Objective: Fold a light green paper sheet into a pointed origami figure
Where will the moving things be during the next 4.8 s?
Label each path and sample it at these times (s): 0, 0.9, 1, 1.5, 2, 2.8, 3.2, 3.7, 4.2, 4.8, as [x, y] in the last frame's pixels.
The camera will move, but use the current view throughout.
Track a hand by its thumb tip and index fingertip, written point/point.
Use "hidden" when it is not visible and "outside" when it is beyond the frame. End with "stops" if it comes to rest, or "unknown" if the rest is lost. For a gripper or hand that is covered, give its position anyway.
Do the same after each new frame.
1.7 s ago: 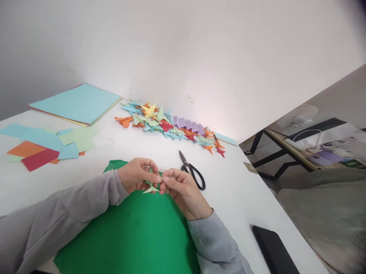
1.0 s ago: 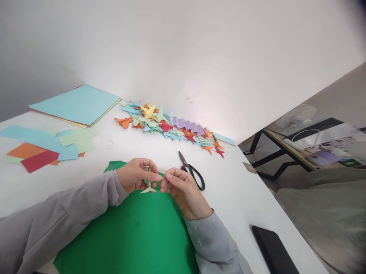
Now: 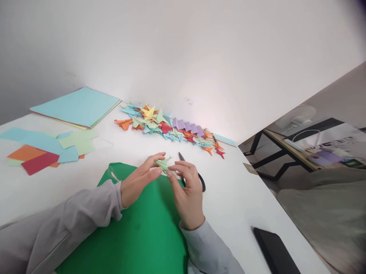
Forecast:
light green origami figure: [164, 166] [162, 173] [161, 173] [160, 173] [163, 181] [163, 183] [163, 182] [161, 170] [158, 166] [155, 165]
left hand: [161, 165]/[169, 159] [164, 174]/[164, 173] [163, 174]/[164, 173] [163, 175]/[161, 171] [162, 182]/[163, 180] [161, 184]/[163, 183] [160, 182]/[162, 179] [160, 171]/[155, 168] [159, 168]/[154, 165] [158, 167]/[151, 164]
right hand: [171, 172]/[169, 168] [169, 173]/[165, 174] [169, 173]/[165, 174] [168, 174]/[164, 174] [174, 168]/[172, 170] [171, 171]/[170, 178] [178, 166]/[176, 176] [173, 170]/[175, 174] [161, 176]/[160, 183] [163, 175]/[163, 178]

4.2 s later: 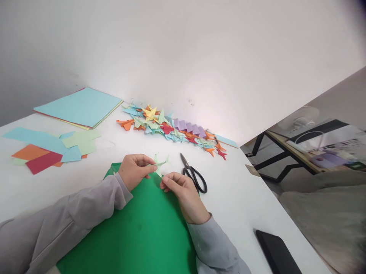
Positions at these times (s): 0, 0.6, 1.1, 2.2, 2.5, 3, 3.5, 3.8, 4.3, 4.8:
light green origami figure: [160, 167] [157, 165] [166, 178] [169, 174] [169, 174] [170, 191] [169, 195] stops
left hand: [161, 168]/[156, 165] [160, 167]/[153, 164] [165, 181]/[162, 179] [166, 179]/[167, 171] [167, 176]/[167, 173] [164, 166]/[163, 174] [163, 176]/[162, 188] [163, 177]/[162, 189] [164, 177]/[161, 186] [167, 179]/[162, 187]
right hand: [163, 177]/[162, 183] [165, 175]/[165, 179] [163, 179]/[167, 177] [169, 176]/[170, 174] [169, 176]/[170, 175] [172, 185]/[172, 188] [170, 190]/[171, 191] stops

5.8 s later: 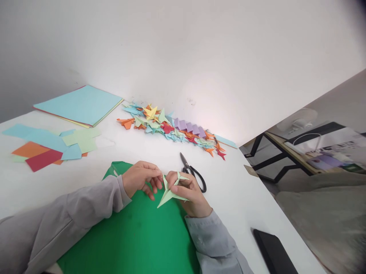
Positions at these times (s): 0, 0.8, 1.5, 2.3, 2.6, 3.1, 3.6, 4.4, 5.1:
light green origami figure: [169, 193] [168, 194] [171, 189] [165, 171] [168, 171] [164, 166] [165, 165] [196, 151] [195, 147]
left hand: [167, 173]/[163, 182] [168, 173]/[162, 179] [166, 168]/[162, 176] [166, 170]/[161, 166] [163, 171]/[164, 170] [161, 168]/[159, 171] [161, 167]/[158, 170] [154, 149]/[151, 150] [153, 148]/[151, 149]
right hand: [171, 187]/[171, 189] [169, 189]/[170, 190] [173, 182]/[171, 185] [168, 173]/[169, 171] [167, 172]/[168, 172] [170, 174]/[172, 167] [170, 173]/[166, 172] [198, 157]/[194, 157] unknown

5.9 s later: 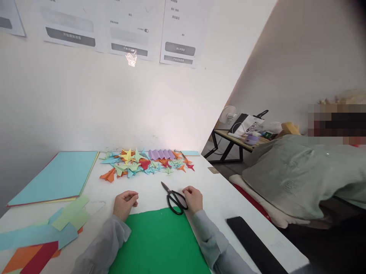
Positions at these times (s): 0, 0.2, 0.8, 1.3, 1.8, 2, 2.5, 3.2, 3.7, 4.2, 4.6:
light blue paper sheet: [60, 175] [60, 175] [60, 175] [60, 175] [60, 175] [60, 173] [62, 173] [62, 173] [77, 174] [125, 234] [142, 239]
left hand: [140, 195]/[139, 195] [140, 196]/[139, 196] [132, 194]/[132, 195] [65, 199]/[71, 192] [65, 196]/[66, 197] [69, 197]/[69, 195] [67, 195]/[68, 202] [63, 195]/[63, 194] [78, 199]/[81, 194] outside outside
right hand: [186, 191]/[181, 192] [165, 202]/[160, 203] [158, 205]/[152, 209] [157, 205]/[152, 209] [157, 205]/[151, 209] [158, 204]/[152, 209] [157, 205]/[152, 209] [157, 205]/[152, 209] [157, 205]/[150, 205] [156, 231]/[147, 230] [175, 243]/[167, 242]

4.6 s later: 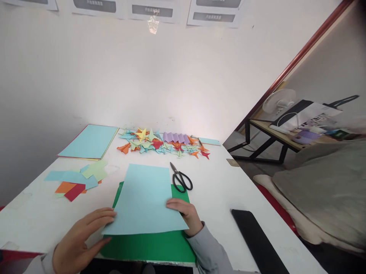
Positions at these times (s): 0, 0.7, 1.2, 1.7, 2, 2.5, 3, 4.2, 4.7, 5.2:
light blue paper sheet: [146, 200] [148, 166] [143, 166] [147, 169] [147, 174] [145, 179] [148, 179] [149, 164] [149, 168] [153, 163]
left hand: [108, 234]/[117, 218] [126, 170]/[124, 176] [125, 173]/[123, 180] [131, 172]/[123, 183] [130, 173]/[129, 173] [128, 174]/[127, 168] [132, 174]/[132, 168] [130, 179]/[133, 174] unknown
right hand: [172, 209]/[165, 206] [167, 175]/[170, 184] [169, 173]/[174, 183] [170, 174]/[174, 182] [169, 175]/[169, 170] [167, 179]/[164, 179] [169, 179]/[168, 178] stops

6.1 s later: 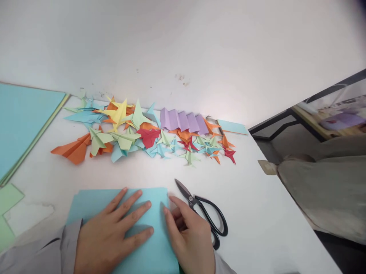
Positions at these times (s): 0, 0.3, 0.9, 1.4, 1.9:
left hand: [129, 268]/[154, 231] [133, 260]/[154, 231] [125, 271]/[154, 231] outside/[154, 232] outside/[156, 232]
right hand: [168, 209]/[167, 197] [167, 208]/[165, 194] [168, 207]/[164, 194] [174, 203]/[169, 193] [174, 203]/[168, 193]

